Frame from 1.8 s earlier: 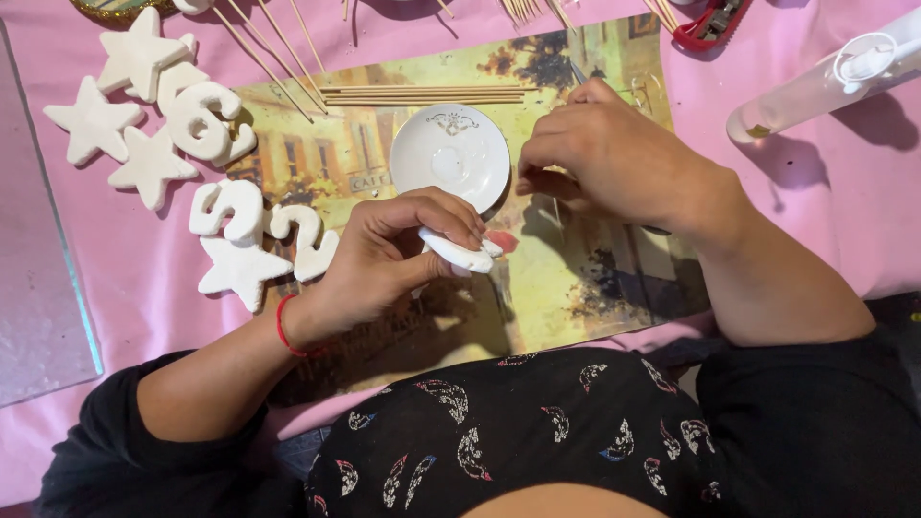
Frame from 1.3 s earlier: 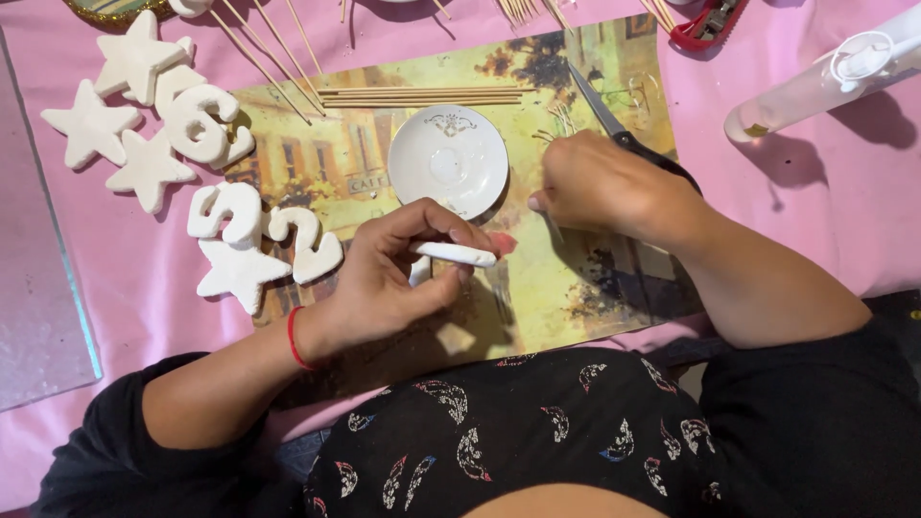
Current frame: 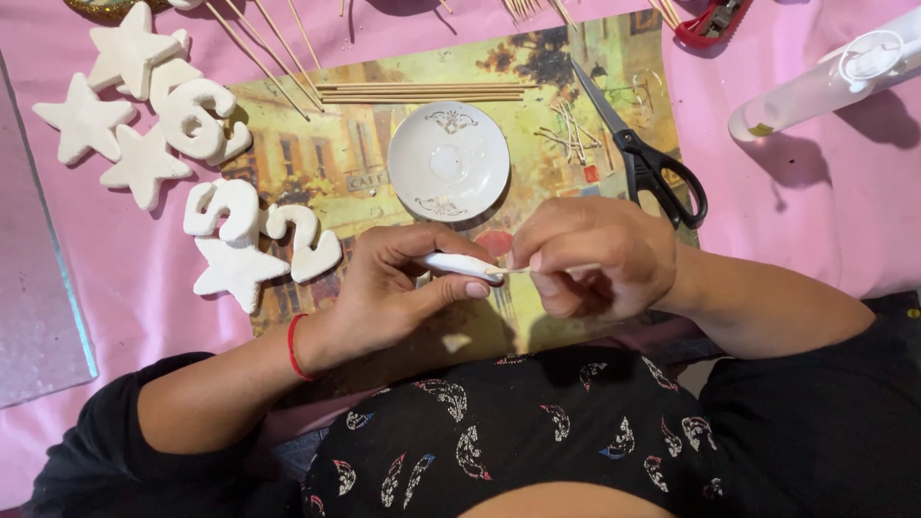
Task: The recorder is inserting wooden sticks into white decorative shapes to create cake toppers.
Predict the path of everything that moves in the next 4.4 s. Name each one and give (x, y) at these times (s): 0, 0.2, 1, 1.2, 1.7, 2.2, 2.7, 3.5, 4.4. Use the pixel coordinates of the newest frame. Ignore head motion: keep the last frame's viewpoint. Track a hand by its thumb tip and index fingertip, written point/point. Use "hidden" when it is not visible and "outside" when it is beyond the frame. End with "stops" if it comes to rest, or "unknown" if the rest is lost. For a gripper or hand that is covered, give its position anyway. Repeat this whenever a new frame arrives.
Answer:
short wooden skewer: (540, 268) (539, 264) (538, 250) (524, 230) (532, 238) (527, 241) (527, 244) (585, 188) (548, 288)
right hand: (536, 267)/(536, 260) (521, 290)/(505, 283) (519, 270)/(508, 263) (496, 246)/(490, 244) (504, 256)/(504, 248) (498, 255)/(501, 247) (501, 261)/(499, 253) (573, 189)/(556, 193) (523, 308)/(515, 276)

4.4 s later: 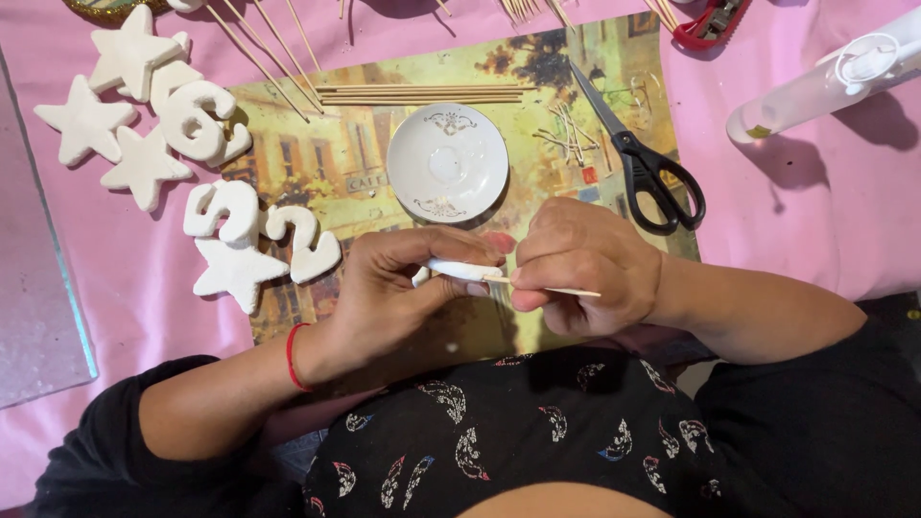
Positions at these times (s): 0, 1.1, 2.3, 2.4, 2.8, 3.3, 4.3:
white number 4 shape: (465, 270) (459, 268) (465, 275) (461, 275) (456, 271) (456, 269) (476, 290)
short wooden skewer: (544, 288) (539, 275) (530, 291) (537, 304) (523, 274) (520, 262) (564, 225)
left hand: (487, 291)/(487, 266) (480, 282)/(482, 258) (483, 283)/(487, 267) (486, 286)/(486, 265) (487, 283)/(487, 263) (483, 288)/(481, 262) (472, 304)/(481, 268)
right hand: (519, 308)/(511, 275) (516, 285)/(504, 267) (503, 297)/(493, 279) (509, 306)/(501, 289) (497, 285)/(486, 276) (489, 274)/(486, 269) (565, 136)/(573, 133)

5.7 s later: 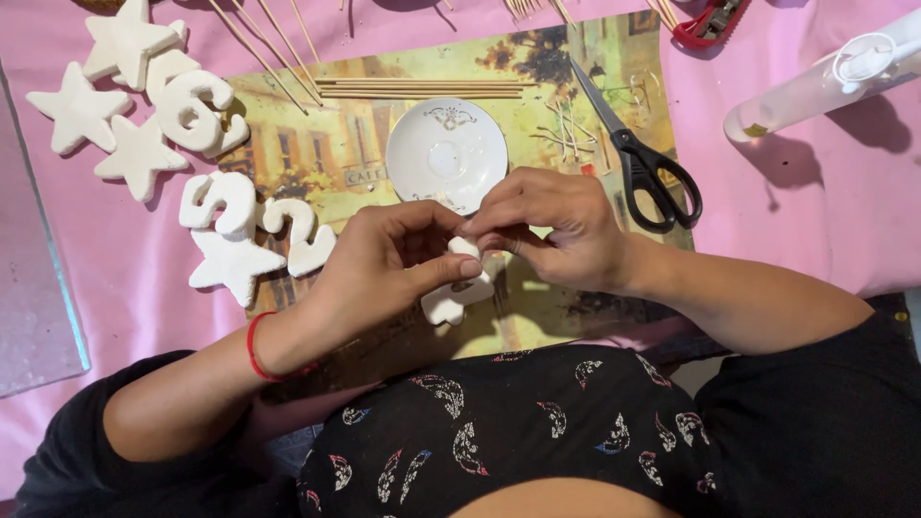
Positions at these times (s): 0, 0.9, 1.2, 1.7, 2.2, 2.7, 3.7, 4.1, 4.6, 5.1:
small white glue tube: (460, 250) (402, 282) (416, 261) (399, 261) hidden hidden hidden (392, 261) hidden hidden
left hand: (470, 270)/(475, 247) (414, 293)/(411, 281) (442, 277)/(416, 263) (384, 232)/(375, 231) (478, 267)/(484, 246) (473, 264)/(470, 247) (452, 260)/(463, 233) (393, 233)/(382, 250) (368, 247)/(385, 253) (391, 260)/(390, 241)
right hand: (486, 243)/(476, 235) (515, 204)/(514, 228) (493, 227)/(490, 229) (479, 235)/(475, 222) (478, 243)/(477, 216) (473, 256)/(477, 260) (473, 253)/(462, 247) (489, 212)/(481, 209) (490, 217)/(492, 227) (489, 248)/(489, 234)

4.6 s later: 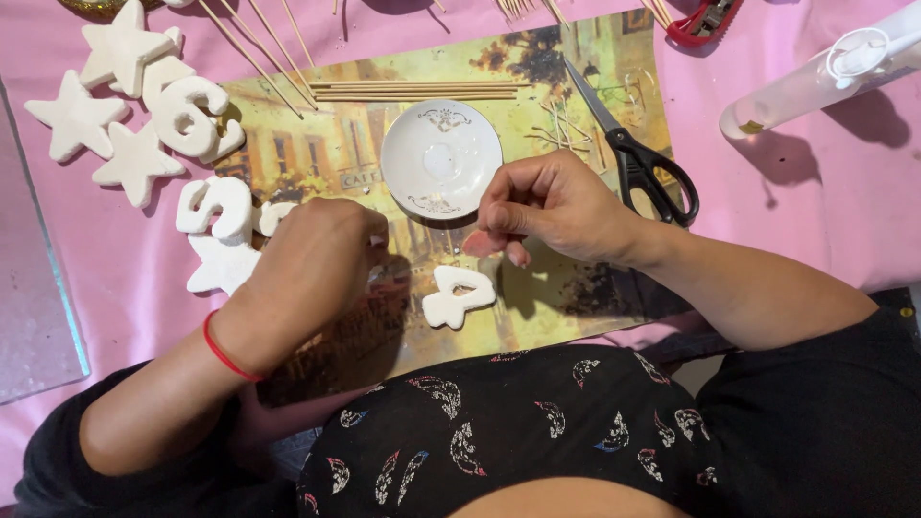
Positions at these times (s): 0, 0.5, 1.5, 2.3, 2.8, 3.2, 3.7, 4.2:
short wooden skewer: hidden hidden hidden hidden (582, 247) (577, 240) (571, 232) (566, 225)
small white glue tube: hidden hidden hidden (383, 272) (405, 269) (397, 276) hidden hidden
tiny white glue nozzle cap: hidden hidden hidden (492, 255) hidden hidden hidden (455, 230)
left hand: (366, 248)/(382, 255) (389, 261)/(388, 242) (460, 277)/(466, 261) (369, 278)/(355, 266) (390, 280)/(377, 278) (391, 255)/(373, 250) (479, 285)/(488, 280) (451, 240)/(462, 235)
right hand: (485, 217)/(488, 227) (485, 248)/(485, 234) (484, 261)/(499, 229) (482, 281)/(486, 254) (501, 175)/(492, 168) (510, 174)/(520, 220) (489, 305)/(493, 278) (562, 235)/(589, 230)

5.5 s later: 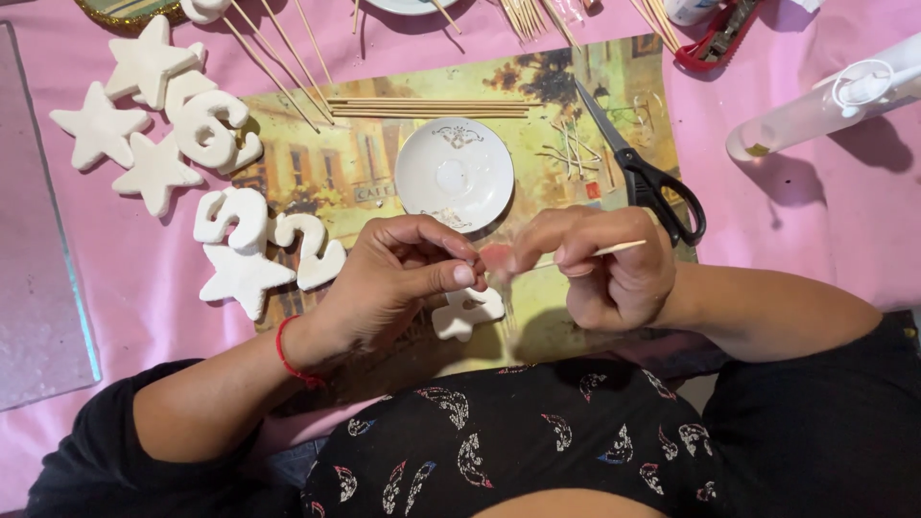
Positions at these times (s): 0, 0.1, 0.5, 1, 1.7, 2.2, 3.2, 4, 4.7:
short wooden skewer: (578, 255) (573, 258) (528, 275) (530, 276) (527, 276) (525, 267) (525, 256) (542, 247) (545, 249)
left hand: (465, 279)/(466, 258) (467, 277)/(466, 260) (464, 281)/(465, 257) (466, 288)/(467, 264) (468, 288)/(464, 271) (461, 272)/(473, 258) (464, 267)/(467, 249) (462, 255)/(471, 249) (457, 260)/(465, 245)
right hand: (567, 264)/(573, 254) (563, 267)/(537, 251) (534, 273)/(523, 266) (540, 272)/(519, 266) (529, 277)/(512, 270) (527, 260)/(504, 254) (516, 257)/(514, 260) (545, 232)/(552, 228) (547, 153)/(557, 153)

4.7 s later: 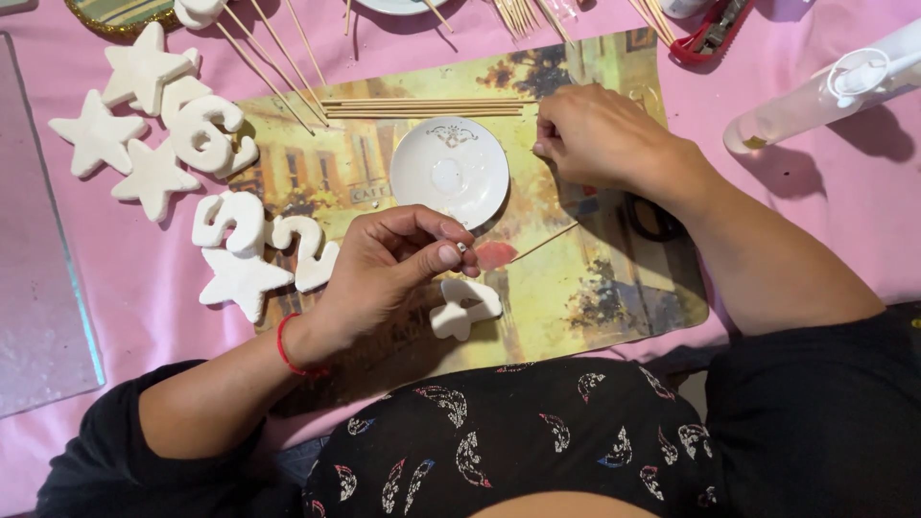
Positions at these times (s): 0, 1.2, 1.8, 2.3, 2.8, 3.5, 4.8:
tiny white glue nozzle cap: (460, 248) (465, 248) (470, 257) (469, 265) stops
thin wood splinter: hidden (535, 134) (489, 246) (479, 265) stops
left hand: (456, 256)/(463, 241) (459, 253)/(470, 240) (463, 267)/(468, 252) (464, 280)/(465, 257) (466, 280)/(467, 259) (467, 279)/(472, 261) (471, 280)/(477, 256)
right hand: (546, 147)/(556, 147) (551, 147)/(534, 127) (502, 246)/(497, 237) (490, 273)/(492, 259) (488, 275)/(491, 258) (491, 272)/(487, 260) (490, 260)/(493, 253)

